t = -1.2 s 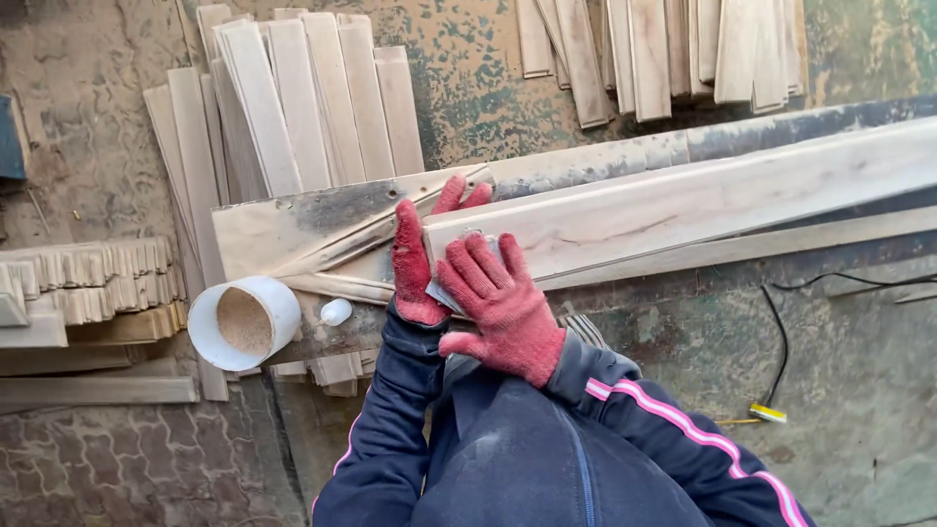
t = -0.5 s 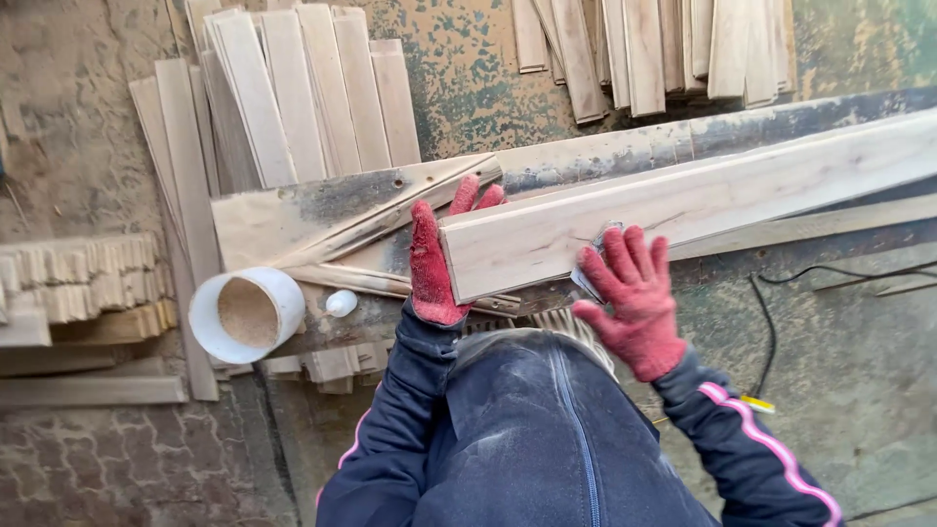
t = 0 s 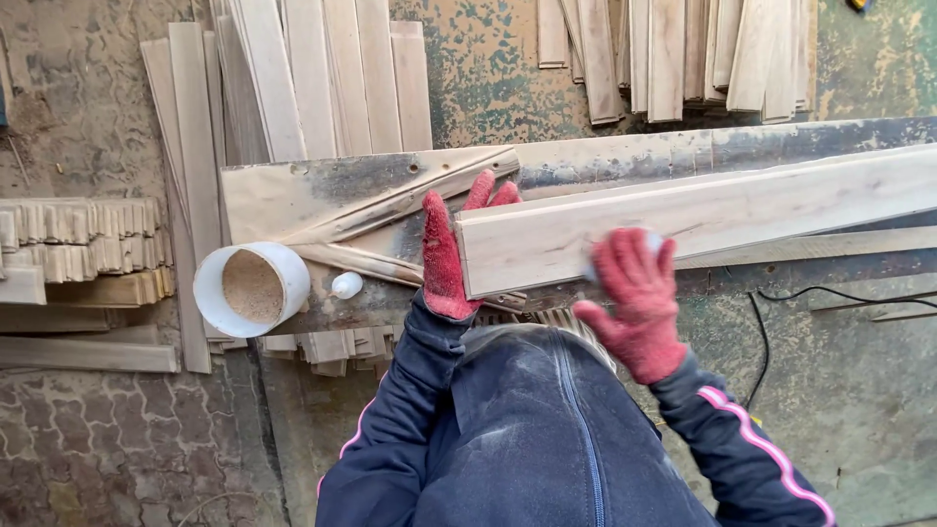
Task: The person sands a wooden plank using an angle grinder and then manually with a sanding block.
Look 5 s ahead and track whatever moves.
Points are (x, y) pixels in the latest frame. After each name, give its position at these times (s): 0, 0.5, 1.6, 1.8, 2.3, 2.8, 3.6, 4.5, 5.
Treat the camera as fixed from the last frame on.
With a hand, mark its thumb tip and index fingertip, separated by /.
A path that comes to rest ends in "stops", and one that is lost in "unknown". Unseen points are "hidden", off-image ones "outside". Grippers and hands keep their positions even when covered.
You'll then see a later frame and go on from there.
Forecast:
long pale wooden plank: (703, 217) (722, 211) (711, 224) (710, 225) (716, 234) (739, 214) (709, 219) (743, 223) (747, 223)
small pale blue sandpaper piece: (622, 255) (713, 224) (603, 233) (526, 238) (475, 241) (575, 221) (638, 249) (616, 226) (611, 229)
left hand: (426, 199)/(486, 179) (408, 208)/(470, 182) (404, 218)/(470, 191) (401, 219)/(469, 191) (402, 222)/(472, 193) (401, 214)/(457, 186) (404, 198)/(474, 172) (411, 220)/(457, 189) (437, 232)/(481, 204)
right hand: (568, 314)/(590, 247) (669, 246)/(706, 198) (528, 297)/(556, 215) (482, 320)/(494, 238) (442, 344)/(441, 247) (513, 298)/(538, 213) (585, 325)/(605, 258) (560, 297)/(583, 221) (561, 294)/(588, 223)

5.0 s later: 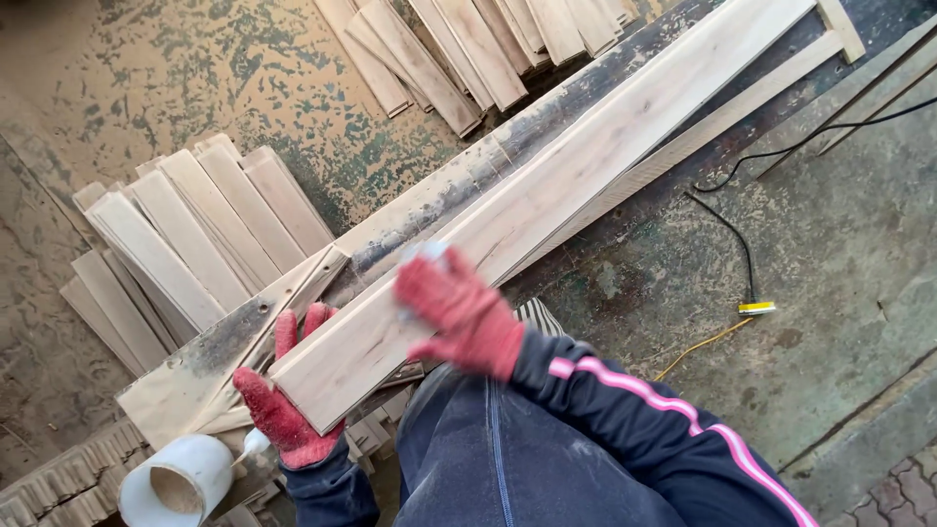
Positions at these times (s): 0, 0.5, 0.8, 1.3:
small pale blue sandpaper piece: (425, 266) (458, 255) (624, 157) (560, 207)
left hand: (237, 380)/(289, 319) (234, 390)/(288, 326) (225, 398)/(277, 331) (217, 395)/(272, 325)
right hand: (408, 350)/(397, 277) (437, 350)/(429, 270) (583, 199)/(603, 140) (511, 278)/(529, 204)

